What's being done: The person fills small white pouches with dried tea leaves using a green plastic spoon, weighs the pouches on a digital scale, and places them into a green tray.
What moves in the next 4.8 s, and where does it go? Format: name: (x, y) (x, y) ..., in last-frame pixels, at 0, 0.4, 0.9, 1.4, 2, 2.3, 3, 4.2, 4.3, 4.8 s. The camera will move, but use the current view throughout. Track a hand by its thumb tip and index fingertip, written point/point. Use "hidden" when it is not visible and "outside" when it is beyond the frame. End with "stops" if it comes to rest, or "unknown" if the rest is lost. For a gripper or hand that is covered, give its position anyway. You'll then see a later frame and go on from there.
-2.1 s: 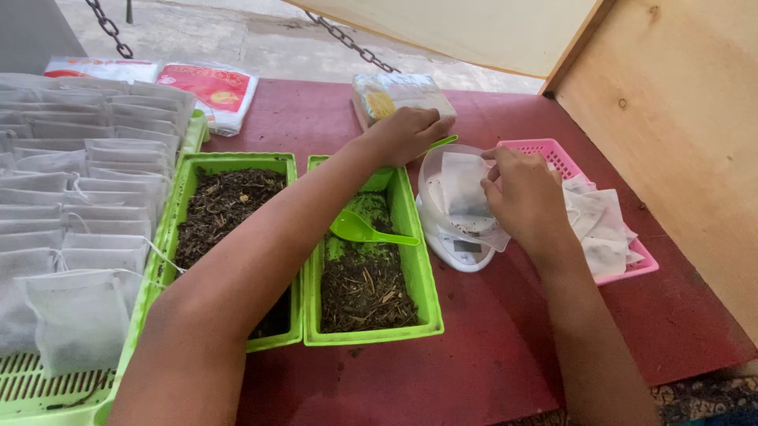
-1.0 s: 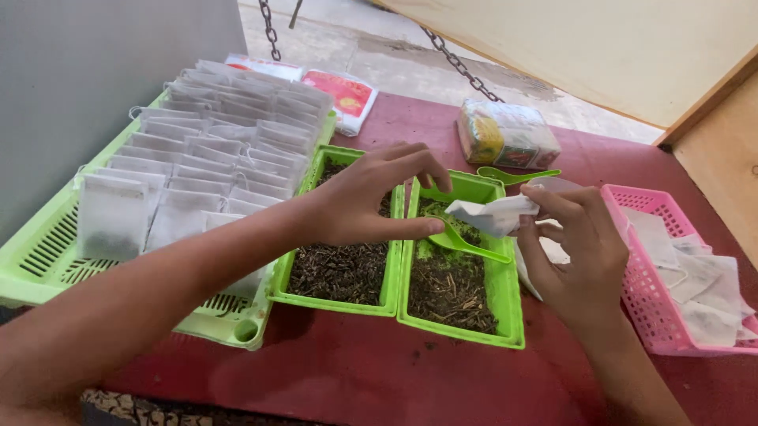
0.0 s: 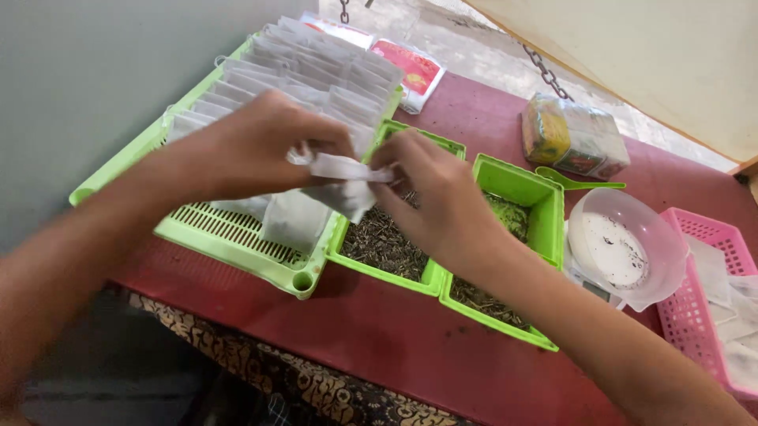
white filled tea pouch: (346, 187) (236, 200) (242, 202) hidden hidden hidden hidden hidden hidden hidden
white drawstring pouch: hidden hidden hidden hidden (721, 277) (736, 288) (712, 257) (736, 242) (732, 241) (753, 247)
left hand: (331, 176)/(342, 176) (218, 197)/(270, 188) (228, 220)/(230, 183) (353, 174)/(372, 134) (715, 266)/(721, 250) (750, 291)/(699, 275) (676, 206)/(679, 198) (528, 184)/(540, 176) (529, 184)/(545, 172) (528, 192)/(541, 176)
right hand: (374, 182)/(379, 171) (278, 205)/(232, 171) (278, 189)/(273, 146) (637, 201)/(643, 195) (748, 281)/(748, 270) (706, 297)/(720, 267) (713, 283)/(719, 277) (752, 274)/outside (754, 274)/outside outside

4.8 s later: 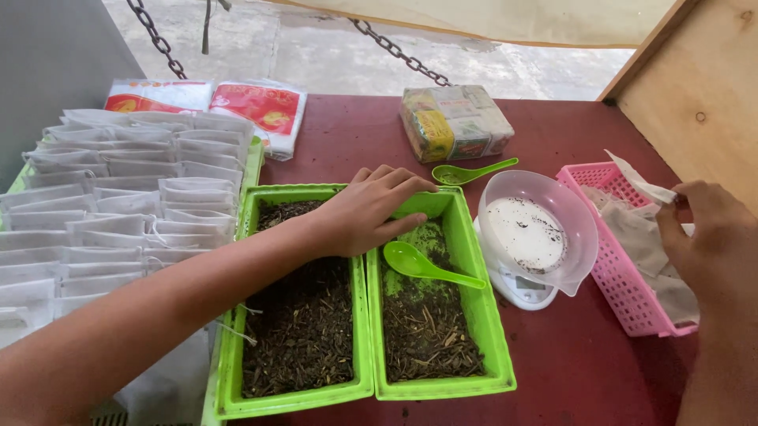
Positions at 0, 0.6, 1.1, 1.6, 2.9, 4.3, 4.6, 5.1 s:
white drawstring pouch: (642, 181) (634, 182) (634, 179) (636, 166) (461, 283) (379, 276) (373, 250) (406, 247)
green plastic spoon: (426, 266) (426, 266) (426, 266) (426, 266) (426, 266) (437, 244) (450, 258) (462, 295)
left hand: (428, 220)/(436, 193) (428, 222)/(436, 193) (430, 224)/(438, 195) (425, 210)/(431, 188) (423, 209)/(429, 185) (380, 254)/(380, 252) (386, 248)/(363, 234) (398, 244)/(390, 250)
right hand: (671, 207)/(675, 196) (668, 203)/(668, 202) (666, 207)/(669, 199) (671, 198)/(662, 189) (515, 287)/(507, 276) (465, 255)/(456, 245) (479, 260)/(462, 250) (488, 274)/(468, 271)

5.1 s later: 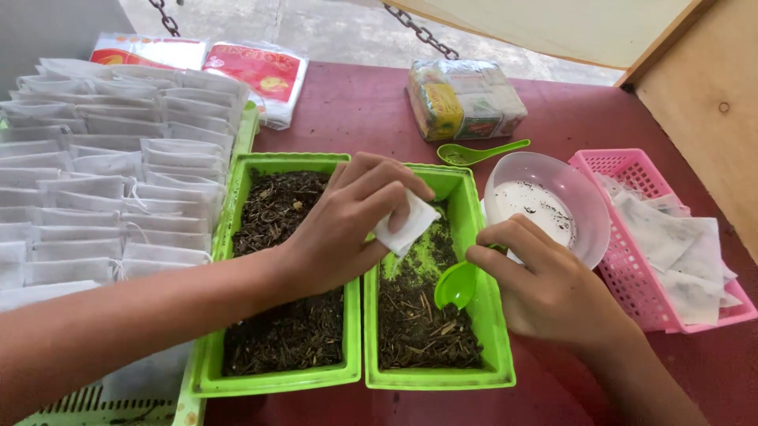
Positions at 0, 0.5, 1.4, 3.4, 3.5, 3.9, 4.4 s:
white drawstring pouch: (406, 225) (419, 237) (417, 236) (446, 233) (446, 236) (444, 259) (439, 262)
green plastic spoon: (462, 280) (462, 298) (447, 309) stops
left hand: (397, 221)/(388, 227) (424, 242)/(431, 231) (419, 239)/(423, 231) unknown
right hand: (493, 259)/(472, 255) (482, 254)/(483, 253) (470, 256)/(452, 247) (478, 238)/(468, 237) (477, 247)/(468, 238) (468, 265)/(462, 260) (460, 266)/(454, 260)

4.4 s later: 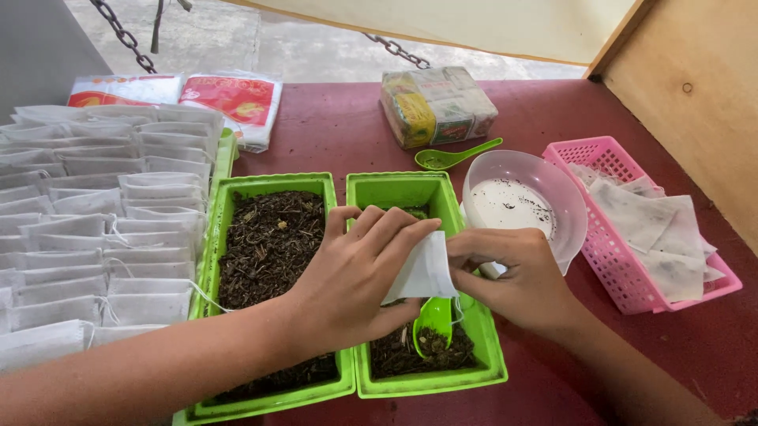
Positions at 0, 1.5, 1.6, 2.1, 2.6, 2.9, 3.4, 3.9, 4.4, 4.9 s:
white drawstring pouch: (419, 267) (421, 267) (421, 265) (418, 270) (407, 249) (379, 212) (378, 217) stops
green plastic spoon: (436, 317) (436, 317) (436, 317) (436, 317) (436, 317) (426, 270) (403, 260) (401, 302) (415, 316) (414, 310)
left hand: (420, 299)/(434, 225) (420, 290)/(441, 231) (418, 288)/(440, 232) (432, 303)/(440, 228) (417, 275)/(425, 217) (390, 228)/(388, 192) (376, 246)/(389, 190) (378, 244)/(388, 196) (380, 245)/(395, 182) (375, 246)/(394, 185)
right hand: (440, 269)/(434, 263) (443, 255)/(437, 256) (441, 255)/(437, 255) (435, 268)/(433, 264) (448, 273)/(446, 257) (460, 251)/(454, 247) (444, 259)/(426, 252) (442, 275)/(418, 281) (438, 278)/(422, 288) (437, 271)/(423, 283)

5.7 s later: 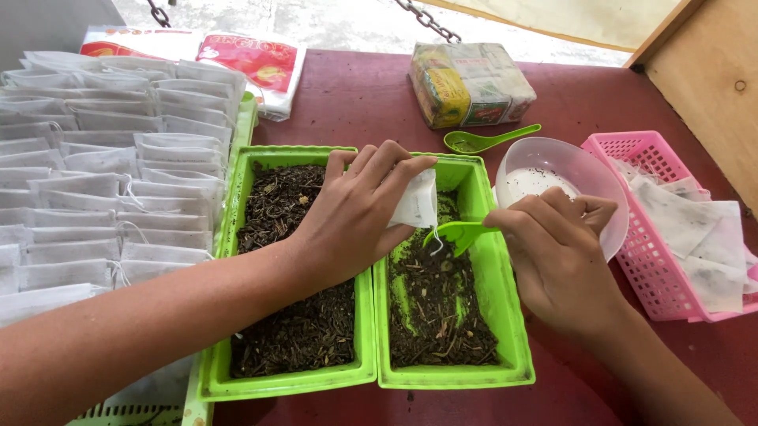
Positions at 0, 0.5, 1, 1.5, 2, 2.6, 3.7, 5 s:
white drawstring pouch: (413, 200) (413, 200) (413, 200) (413, 200) (423, 223) (429, 232) (427, 236) (419, 196)
green plastic spoon: (462, 233) (428, 299) (440, 309) (448, 290) (521, 229) (533, 223) (502, 228) (505, 216)
left hand: (406, 228)/(431, 161) (405, 227)/(429, 163) (405, 227)/(429, 160) (404, 225)/(430, 165) (431, 252)/(441, 190) (426, 266)/(449, 198) (439, 260)/(445, 209) (414, 166)/(422, 194)
right hand: (505, 229)/(486, 230) (475, 272)/(455, 281) (474, 269)/(455, 279) (498, 246)/(477, 250) (580, 189)/(559, 200) (602, 183)/(575, 192) (538, 204)/(527, 191) (511, 225)/(528, 245)

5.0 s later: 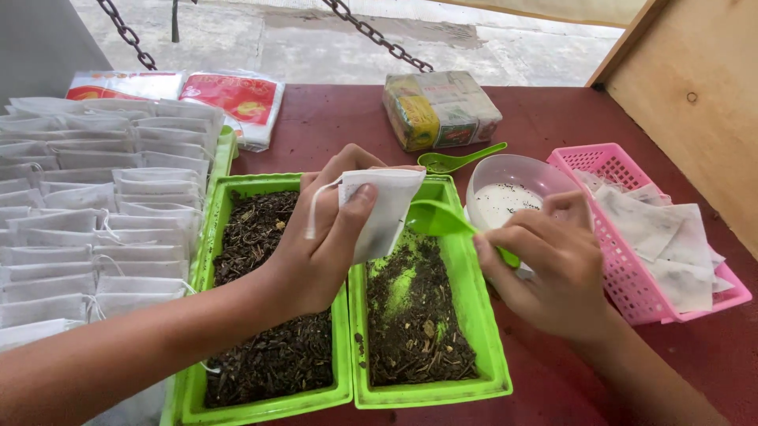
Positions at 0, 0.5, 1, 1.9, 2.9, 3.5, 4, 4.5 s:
white drawstring pouch: (379, 213) (407, 224) (428, 223) (430, 229) (423, 216) (436, 216) (422, 225) (422, 253)
green plastic spoon: (456, 226) (417, 285) stops
left hand: (369, 185)/(385, 211) (407, 218)/(409, 209) (425, 256)/(413, 181) (431, 279)/(429, 247) (426, 251)/(431, 242) (422, 260)/(418, 250) (418, 262)/(415, 246) (419, 265)/(426, 246)
right hand: (474, 236)/(491, 255) (457, 266)/(447, 236) (462, 238)/(468, 247) (465, 246)/(477, 249) (449, 255)/(447, 248) (446, 255)/(435, 224) (432, 269)/(424, 229) (432, 266)/(436, 251)

